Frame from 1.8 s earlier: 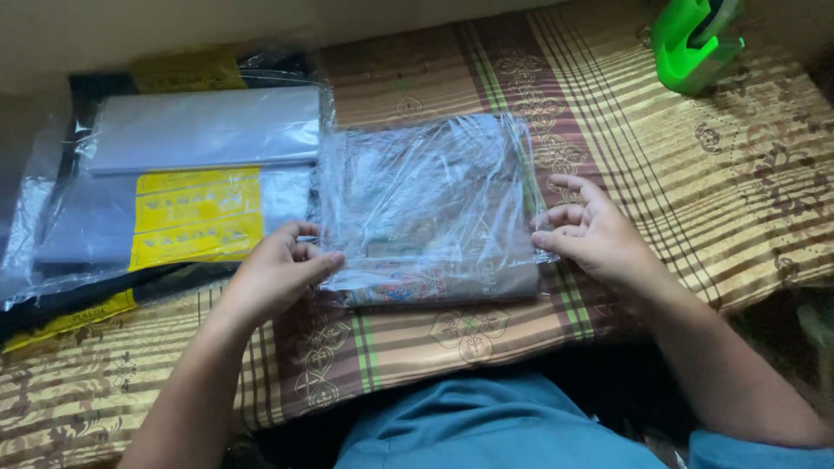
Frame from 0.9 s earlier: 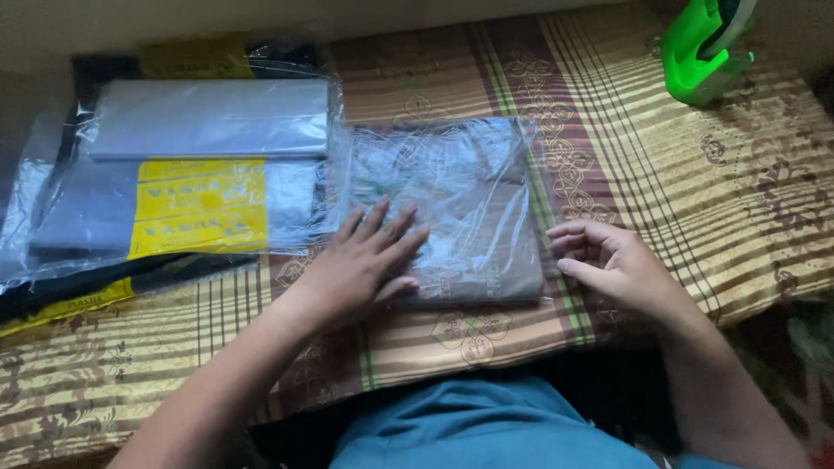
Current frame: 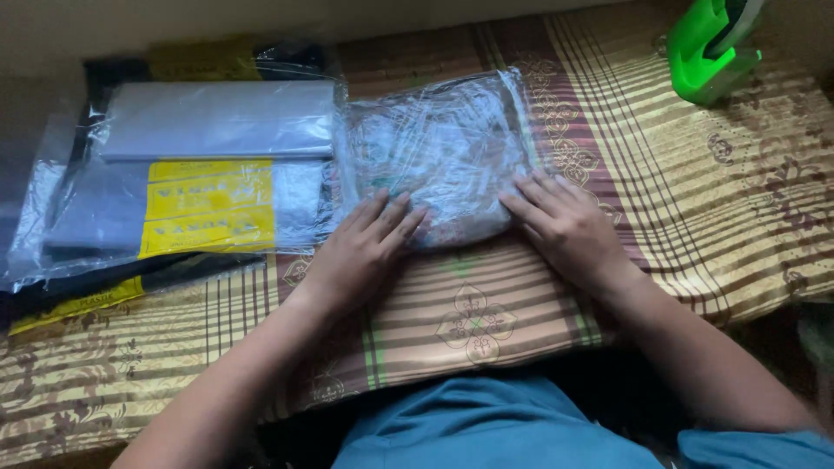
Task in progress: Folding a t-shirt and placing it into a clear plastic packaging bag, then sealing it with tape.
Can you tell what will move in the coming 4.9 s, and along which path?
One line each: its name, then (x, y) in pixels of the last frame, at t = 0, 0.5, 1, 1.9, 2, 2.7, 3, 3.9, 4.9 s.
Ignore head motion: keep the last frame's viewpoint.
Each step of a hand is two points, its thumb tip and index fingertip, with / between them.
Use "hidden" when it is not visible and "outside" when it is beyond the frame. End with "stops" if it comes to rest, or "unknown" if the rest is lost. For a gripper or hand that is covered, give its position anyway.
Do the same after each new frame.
folded beige t-shirt in clear plastic bag: (434, 163) (452, 167) (442, 169) (441, 168) (441, 169) (435, 170) (438, 167) (434, 173) (440, 164)
left hand: (396, 244)/(423, 214) (438, 82)/(417, 66) (431, 133)/(411, 93) (435, 132)/(415, 100) (405, 124)/(399, 81) (420, 237)/(387, 139) (397, 207)/(373, 137) (408, 101)/(395, 96) (435, 253)/(442, 219)
right hand: (518, 223)/(503, 197) (464, 60)/(467, 59) (437, 137)/(439, 93) (441, 140)/(440, 102) (456, 131)/(453, 80) (469, 226)/(456, 149) (506, 157)/(482, 119) (437, 107)/(441, 79) (484, 251)/(468, 210)

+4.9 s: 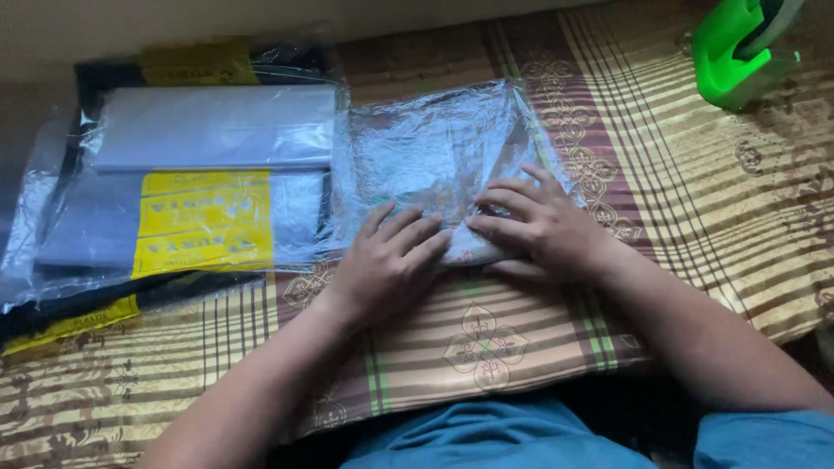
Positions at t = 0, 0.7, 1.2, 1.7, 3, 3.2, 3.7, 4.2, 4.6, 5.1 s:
folded beige t-shirt in clear plastic bag: (446, 176) (440, 140) (443, 135) (442, 134) (454, 128) (455, 131) (455, 130) (457, 128) (457, 127) (450, 128)
piece of clear tape: hidden hidden hidden hidden hidden hidden hidden hidden (771, 72) (736, 25)
left hand: (440, 267)/(448, 234) (443, 221)/(443, 199) (443, 217)/(443, 205) (447, 214)/(449, 199) (452, 212)/(456, 195) (452, 215)/(456, 196) (451, 216)/(455, 196) (452, 216)/(456, 196) (453, 215)/(458, 194) (448, 217)/(450, 196)
right hand: (491, 266)/(475, 225) (496, 214)/(485, 198) (496, 211)/(483, 198) (682, 64)/(697, 51) unknown

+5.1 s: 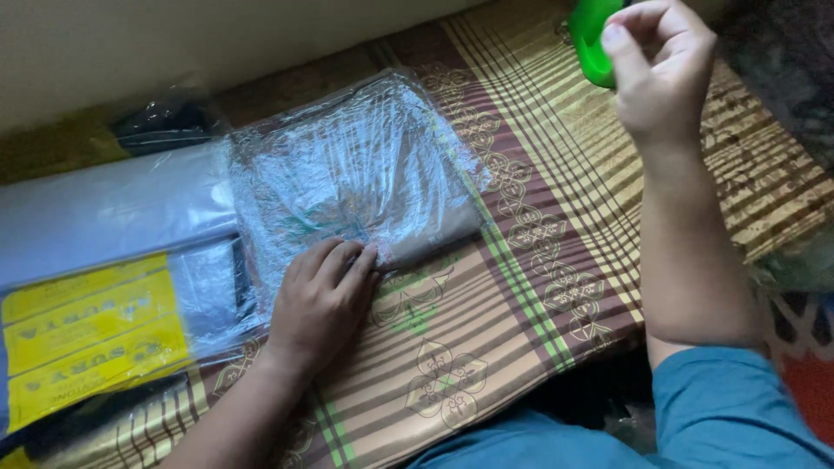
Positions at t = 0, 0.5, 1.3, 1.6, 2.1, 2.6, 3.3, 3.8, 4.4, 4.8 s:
folded beige t-shirt in clear plastic bag: (354, 177) (338, 191) (339, 185) (340, 188) (340, 187) (342, 186) (334, 188) (339, 188) (341, 188) (348, 190)
piece of clear tape: (609, 26) (370, 228) (380, 238) (376, 244) (372, 247) (375, 249) (376, 254) hidden hidden hidden
left hand: (377, 273)/(373, 250) (368, 274)/(366, 260) (370, 276)/(359, 258) (368, 278)/(360, 249) (370, 277)/(368, 254) (369, 272)/(369, 257) (367, 265)/(364, 261) (367, 278)/(365, 255) (367, 279)/(365, 252) (357, 300)/(325, 279)
right hand: (610, 27)/(613, 27) (379, 237)/(364, 214) (388, 250)/(368, 199) (385, 254)/(364, 204) (382, 253)/(368, 217) (386, 257)/(382, 233) (391, 259)/(385, 240) (407, 271)/(391, 240) (383, 319)/(362, 236) (412, 283)/(396, 233)

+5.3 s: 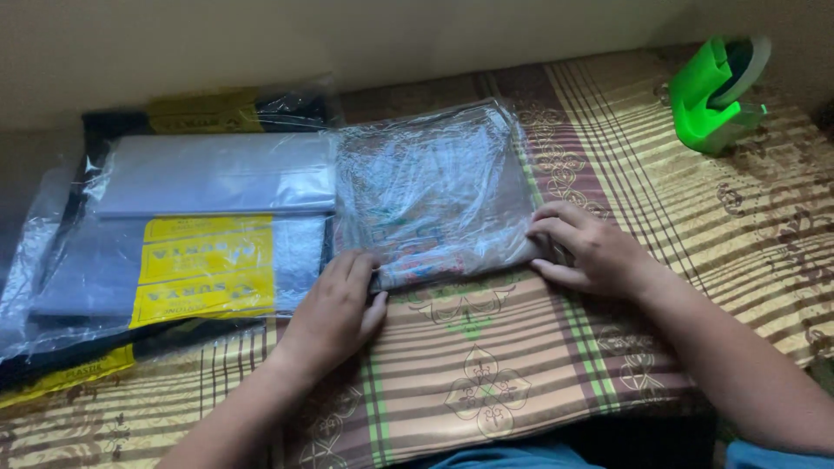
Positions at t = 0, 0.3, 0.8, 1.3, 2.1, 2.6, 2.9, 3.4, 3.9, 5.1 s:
folded beige t-shirt in clear plastic bag: (435, 195) (438, 198) (435, 199) (437, 199) (440, 199) (442, 199) (442, 201) (439, 200) (443, 199) (459, 284)
left hand: (383, 296)/(378, 267) (385, 294)/(376, 269) (384, 291)/(376, 268) (389, 304)/(376, 268) (374, 287)/(382, 257) (375, 280)/(380, 256) (373, 283)/(379, 262) (369, 284)/(370, 265) (368, 287)/(364, 269) (436, 232)/(406, 183)
right hand: (536, 267)/(531, 232) (529, 264)/(528, 230) (529, 267)/(527, 230) (533, 260)/(530, 235) (536, 247)/(532, 231) (537, 273)/(529, 243) (539, 273)/(530, 243) (537, 277)/(530, 242) (543, 270)/(537, 247) (461, 227)/(466, 173)

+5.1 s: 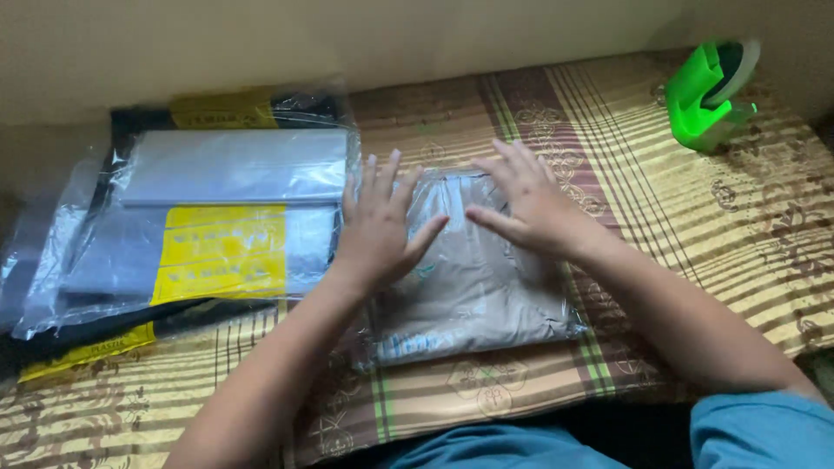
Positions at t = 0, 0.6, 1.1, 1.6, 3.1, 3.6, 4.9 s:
folded beige t-shirt in clear plastic bag: (463, 267) (465, 264) (450, 263) (500, 157) (518, 148) stops
stack of clear plastic bags with yellow labels: (224, 210) (224, 210) (215, 214) (218, 208) (213, 203) (218, 210) (247, 206)
black garment: (189, 313) (189, 313) (189, 313) (189, 313) (306, 263) (259, 298) (354, 227)
left hand: (443, 220)/(415, 173) (454, 246)/(433, 194) (333, 208)/(329, 191) (318, 304)/(306, 234) (304, 290)/(313, 234) (274, 262)/(282, 232) (345, 232)/(348, 211)
right hand: (466, 216)/(472, 165) (449, 256)/(446, 195) (439, 388)/(396, 328) (493, 214)/(473, 183) (457, 285)/(430, 240) (434, 272)/(415, 249) (377, 229)/(380, 223)

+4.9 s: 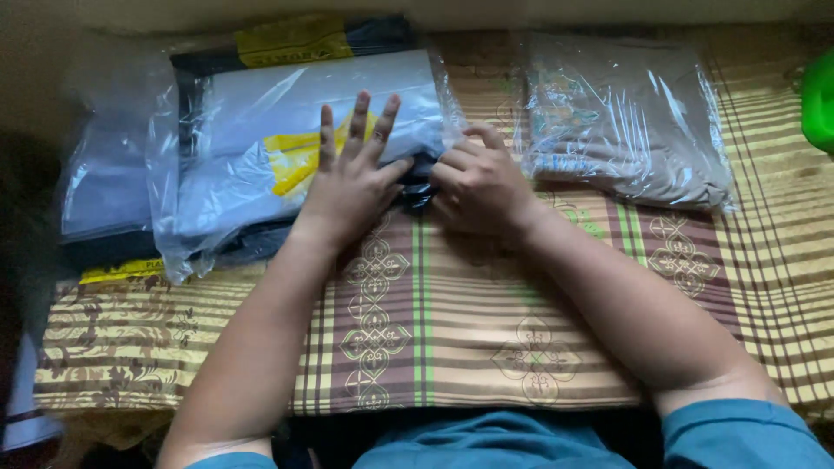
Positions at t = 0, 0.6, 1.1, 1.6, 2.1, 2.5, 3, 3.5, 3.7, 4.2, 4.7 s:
black garment: (414, 182) (403, 150) (407, 168) (409, 164) (403, 164) (417, 156) (424, 165) (427, 158) (428, 155) (432, 149) (442, 150)
left hand: (401, 186)/(408, 164) (386, 152)/(387, 143) (395, 154)/(403, 162) (408, 169)/(414, 164) (402, 147)/(394, 147) (409, 152)/(393, 159) (406, 212)/(387, 188) (402, 194)/(395, 186) (405, 186)/(401, 180) (403, 172)/(397, 171) (418, 166)/(405, 174)
right hand: (437, 188)/(442, 182) (416, 203)/(410, 183) (431, 183)/(430, 183) (431, 166)/(436, 163) (432, 176)/(441, 183) (434, 185)/(443, 184) (435, 183)/(453, 194) (445, 182)/(442, 169) (448, 180)/(441, 167) (449, 173)/(438, 156) (441, 177)/(438, 164)

